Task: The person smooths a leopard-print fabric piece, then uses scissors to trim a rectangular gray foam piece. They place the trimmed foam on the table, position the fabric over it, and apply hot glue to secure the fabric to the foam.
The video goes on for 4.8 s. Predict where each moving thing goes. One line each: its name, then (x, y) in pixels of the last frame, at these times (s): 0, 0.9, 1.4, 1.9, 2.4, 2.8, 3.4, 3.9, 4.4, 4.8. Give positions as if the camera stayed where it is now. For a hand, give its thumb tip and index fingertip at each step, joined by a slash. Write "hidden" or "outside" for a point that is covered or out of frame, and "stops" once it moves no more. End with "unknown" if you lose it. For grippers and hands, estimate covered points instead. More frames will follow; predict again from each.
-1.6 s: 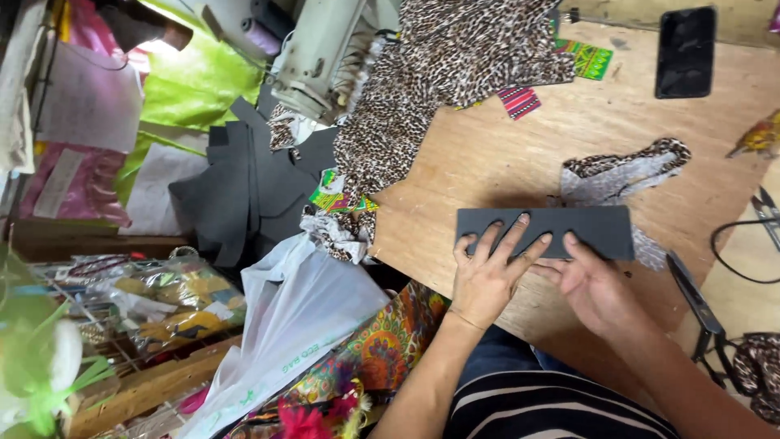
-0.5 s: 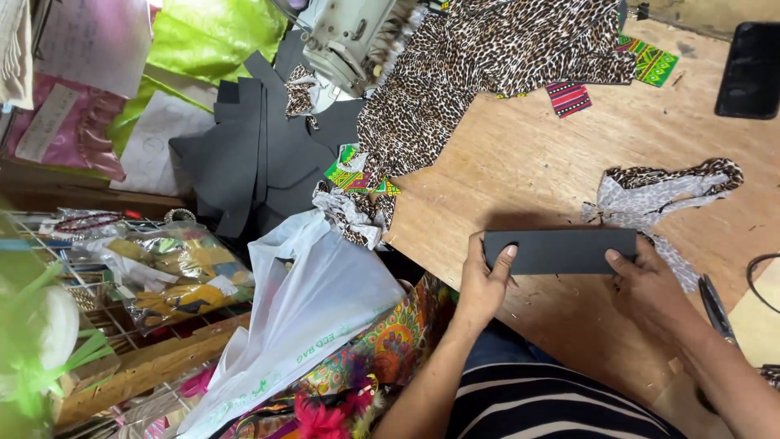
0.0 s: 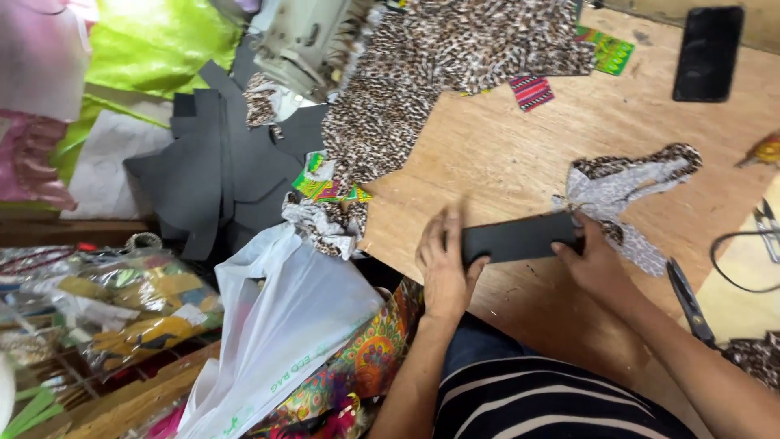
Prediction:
gray foam rectangle: (520, 239) (529, 224) (522, 221) (528, 222) (528, 222) (515, 237) (579, 256) stops
gray foam rectangle: (520, 239) (430, 162) stops
long leopard-print fabric piece: (624, 193) (639, 188) (674, 229) (707, 270) (557, 305) (506, 293) (511, 266) (572, 231) (567, 213) (579, 221)
left hand: (491, 262)/(465, 215) (511, 182)/(512, 187) (570, 213)/(570, 163) (633, 201)/(623, 195) (543, 284)/(552, 277) (464, 289)/(459, 264) (475, 256)/(483, 250) (469, 256)/(464, 247) (432, 202)/(439, 194) (476, 268)/(483, 259)
right hand: (557, 246)/(575, 214) (676, 235)/(690, 237) unknown

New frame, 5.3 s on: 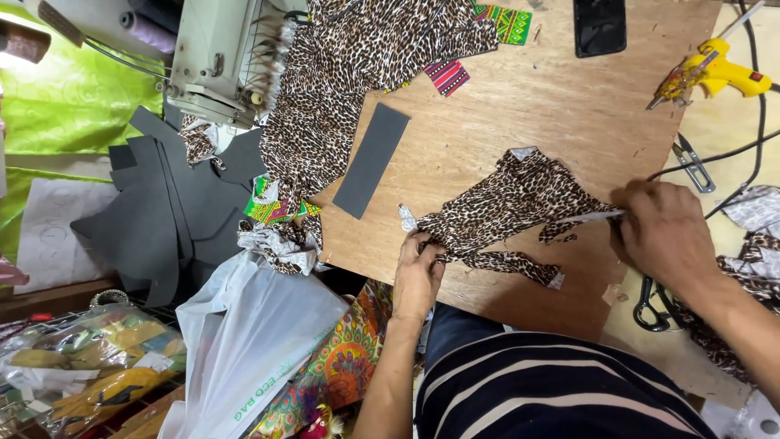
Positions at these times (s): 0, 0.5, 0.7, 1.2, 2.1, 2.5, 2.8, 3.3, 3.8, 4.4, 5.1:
long leopard-print fabric piece: (518, 201) (523, 203) (521, 204) (517, 206) (536, 203) (522, 207) (518, 208) (521, 214) (512, 211) (517, 213) (523, 211)
black tailor's scissors: (650, 299) (647, 280) (647, 275) (667, 290) stops
left hand: (435, 265)/(443, 253) (437, 256)/(442, 243) (439, 265)/(445, 253) (420, 240)/(406, 234) (487, 198)/(466, 181) (455, 223)/(439, 222) (442, 219)/(433, 221) (442, 215)/(433, 216) (430, 190)/(429, 192) (437, 195)/(437, 200) (440, 197)/(441, 192)
right hand: (623, 220)/(623, 204) (567, 248)/(579, 248) (658, 281)/(672, 286) (610, 231)/(635, 207) (604, 215)/(610, 213) (571, 196)/(588, 199) (580, 205)/(591, 218) (572, 180)/(595, 176) (568, 182)/(575, 180) (566, 185)/(569, 178) (585, 178)/(598, 188)

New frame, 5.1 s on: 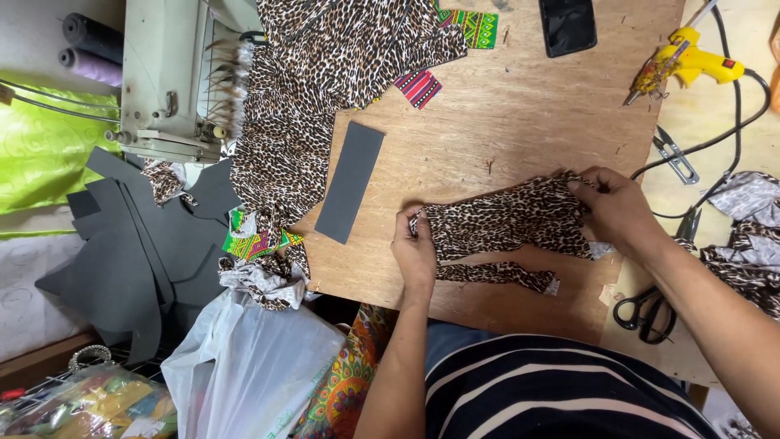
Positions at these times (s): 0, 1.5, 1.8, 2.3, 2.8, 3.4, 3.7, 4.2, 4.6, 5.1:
gray foam rectangle: hidden (498, 215) (508, 199) stops
long leopard-print fabric piece: (509, 219) (534, 234) stops
yellow hot glue gun: (684, 65) (684, 65) (671, 63) (642, 154) (632, 183) (623, 168) (623, 169) (619, 170) (605, 172) (585, 176)
left hand: (423, 215)/(424, 210) (441, 220)/(433, 210) (409, 214)/(411, 201) (658, 140)/(655, 127) (673, 155)/(648, 169) (664, 139)/(644, 157) (660, 141)/(637, 158) (650, 143)/(635, 158) (630, 145)/(620, 160) (606, 150)/(594, 164)
right hand: (569, 184)/(583, 193) (654, 128)/(662, 115) (681, 95)/(703, 67) (633, 181)/(634, 177) (606, 199)/(625, 190) (604, 181)/(640, 194) (606, 182)/(647, 202) (598, 184)/(640, 201) (584, 186)/(625, 203) (570, 190)/(611, 206)

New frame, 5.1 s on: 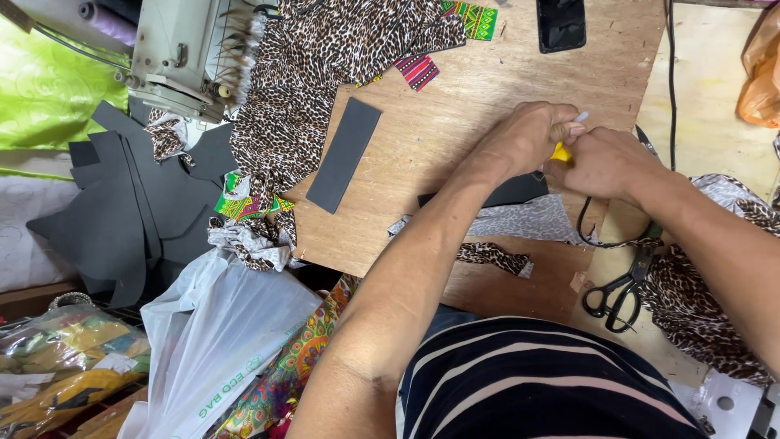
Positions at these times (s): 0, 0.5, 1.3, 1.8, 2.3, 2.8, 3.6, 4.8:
yellow hot glue gun: (559, 152) (540, 156) (509, 162) (489, 165) (472, 167) (456, 170) (457, 167) (635, 90)
left hand: (580, 128)/(569, 142) (550, 134)/(544, 146) (514, 142)/(510, 154) (489, 149)/(490, 159) (468, 163)/(472, 163) (454, 153)/(456, 162) (451, 150)/(455, 156) (427, 239)/(425, 228)
right hand: (546, 167)/(582, 185) (522, 171)/(562, 187) (488, 177)/(525, 188) (468, 181)/(508, 192) (451, 183)/(485, 193) (434, 193)/(469, 190) (438, 191)/(468, 187) (603, 157)/(605, 148)

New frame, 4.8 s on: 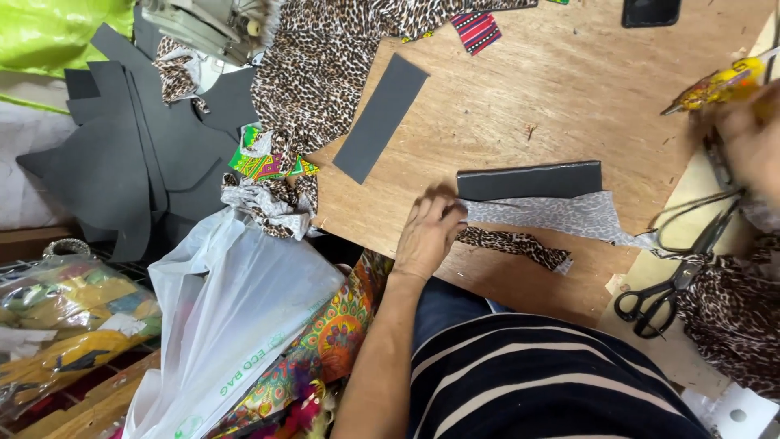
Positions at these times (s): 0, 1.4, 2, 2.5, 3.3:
long leopard-print fabric piece: (551, 216) (565, 244) (543, 256) (531, 269) (546, 258)
yellow hot glue gun: (725, 84) (737, 96) stops
left hand: (462, 223)/(461, 212) (473, 238)/(477, 225) (492, 270)/(493, 261) (519, 297)/(526, 288) (464, 253)/(463, 253)
right hand: (683, 157)/(685, 148) (653, 234)/(628, 228) (622, 269)/(625, 271) (558, 282)/(545, 253) (628, 236)/(625, 231)

